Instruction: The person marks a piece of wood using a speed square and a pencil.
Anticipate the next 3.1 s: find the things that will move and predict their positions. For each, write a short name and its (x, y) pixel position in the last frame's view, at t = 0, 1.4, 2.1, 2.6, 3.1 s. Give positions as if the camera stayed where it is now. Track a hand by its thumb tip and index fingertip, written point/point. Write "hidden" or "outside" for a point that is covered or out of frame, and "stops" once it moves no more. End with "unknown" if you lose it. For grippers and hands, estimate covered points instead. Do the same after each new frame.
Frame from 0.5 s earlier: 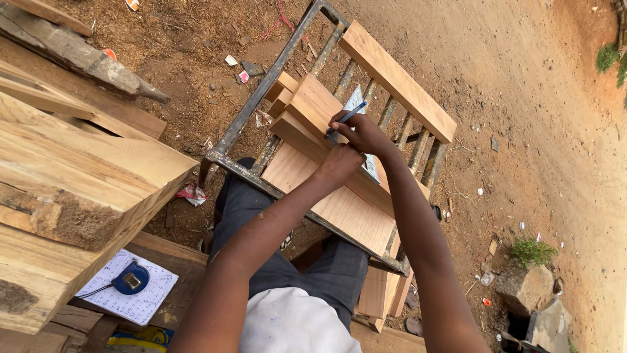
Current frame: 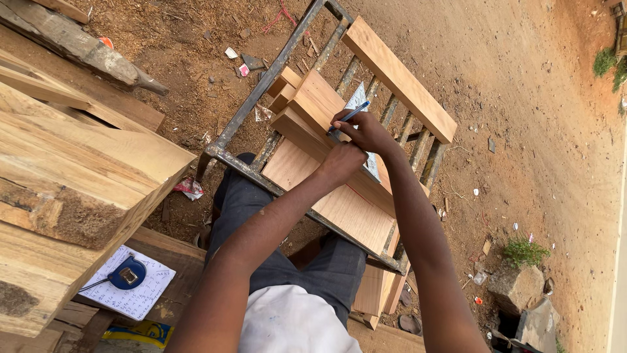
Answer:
blue pen: (350, 116) (359, 108) (391, 111) (411, 143) (312, 67)
metal speed square: (359, 137) (356, 129) (358, 135) (293, 107) (201, 132)
wide reddish wooden plank: (357, 145) (357, 145) (357, 145) (337, 129) (344, 120)
left hand: (353, 160)/(354, 163) (359, 161)/(365, 158) (359, 163)/(363, 164) (278, 136)/(278, 121) (193, 180)/(187, 171)
right hand: (335, 125)/(333, 123) (345, 111)/(343, 110) (378, 103)/(372, 96) (382, 142)/(404, 123) (284, 94)/(313, 47)

